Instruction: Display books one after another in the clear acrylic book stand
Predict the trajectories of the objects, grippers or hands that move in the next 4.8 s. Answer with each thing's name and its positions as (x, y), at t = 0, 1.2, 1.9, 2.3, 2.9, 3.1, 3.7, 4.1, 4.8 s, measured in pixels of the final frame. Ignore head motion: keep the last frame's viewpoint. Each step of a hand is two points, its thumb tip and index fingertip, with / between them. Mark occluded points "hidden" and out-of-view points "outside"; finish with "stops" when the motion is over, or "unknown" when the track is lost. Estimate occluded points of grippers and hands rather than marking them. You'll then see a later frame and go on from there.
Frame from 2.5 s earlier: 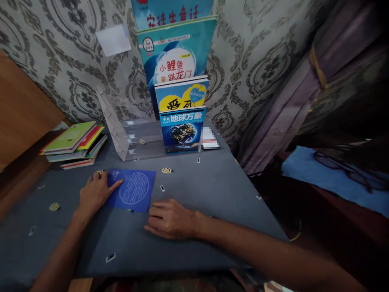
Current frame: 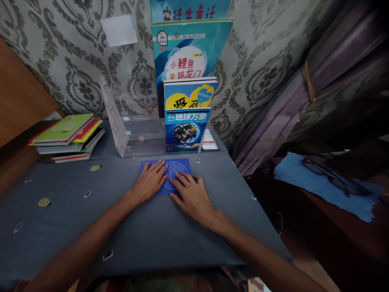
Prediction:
left hand: (166, 175)/(168, 166) (143, 169)/(148, 163) (130, 203)/(143, 196) (155, 203)/(168, 200) (181, 181)/(189, 177) (173, 171)/(177, 164) (176, 183)/(177, 168) (166, 194)/(177, 179) (164, 182)/(175, 176)
right hand: (171, 192)/(169, 179) (176, 170)/(176, 161) (175, 171)/(175, 161) (181, 163)/(177, 153) (186, 159)/(179, 151) (189, 156)/(182, 150) (201, 181)/(190, 187) (201, 181)/(191, 188) (194, 162)/(183, 166)

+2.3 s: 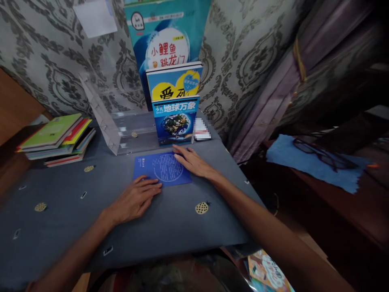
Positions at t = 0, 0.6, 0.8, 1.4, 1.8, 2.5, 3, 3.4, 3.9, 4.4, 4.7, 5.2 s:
dark blue admission notice booklet: (160, 169) (162, 169) (162, 168) (161, 169) (160, 170) (161, 164) (162, 143) (165, 147) (160, 139) (163, 133) (169, 115) (174, 112)
left hand: (151, 196)/(164, 192) (176, 173)/(183, 168) (167, 165)/(171, 157) (171, 175)/(171, 160) (162, 187)/(172, 172) (158, 176)/(169, 168) (147, 142)/(154, 136) (152, 146)/(155, 141) (148, 148)/(150, 144) (150, 141)/(149, 145) (152, 126)/(154, 126) (156, 123)/(157, 128)
right hand: (175, 155)/(170, 146) (179, 150)/(172, 144) (182, 147)/(174, 142) (193, 171)/(185, 178) (193, 170)/(185, 179) (186, 152)/(177, 158) (183, 159)/(175, 152) (183, 160)/(185, 165) (180, 148)/(179, 152) (183, 141)/(181, 145) (189, 126)/(187, 128) (195, 120)/(193, 120)

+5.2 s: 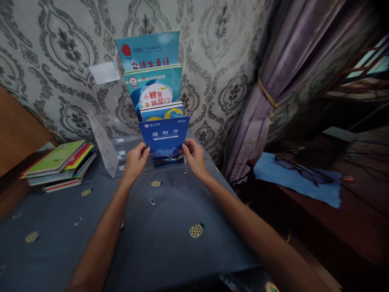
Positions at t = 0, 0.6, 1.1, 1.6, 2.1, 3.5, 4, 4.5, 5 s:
dark blue admission notice booklet: (165, 139) (165, 143) (167, 147) stops
left hand: (150, 148)/(150, 152) (151, 151)/(151, 156) (152, 155)/(153, 157) (153, 156)/(153, 160) (153, 156)/(151, 160) (152, 153)/(149, 154) (153, 153)/(151, 154) (153, 155)/(151, 157) (133, 168)/(135, 168)
right hand: (182, 145)/(181, 144) (183, 147)/(182, 147) (185, 148)/(183, 147) (185, 147)/(184, 145) (185, 149)/(182, 142) (184, 148)/(181, 143) (184, 149)/(181, 142) (184, 149)/(182, 143) (185, 150)/(184, 153)

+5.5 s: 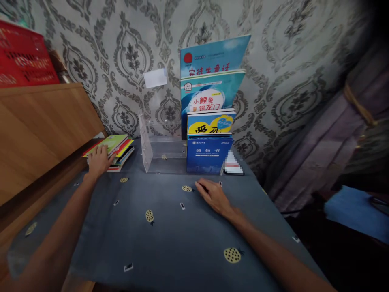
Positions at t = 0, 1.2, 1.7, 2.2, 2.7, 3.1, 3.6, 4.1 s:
left hand: (115, 153)/(108, 147) (186, 159)/(185, 155) (191, 154)/(190, 160) (191, 155)/(189, 161) (190, 154)/(188, 161) (189, 156)/(187, 163) (181, 166)/(180, 171) (116, 155)/(112, 151)
right hand: (196, 183)/(198, 191) (229, 158)/(227, 155) (228, 155)/(227, 158) (226, 156)/(227, 156) (225, 157)/(228, 157) (225, 159)/(230, 159) (221, 164)/(227, 166) (213, 173)/(216, 174)

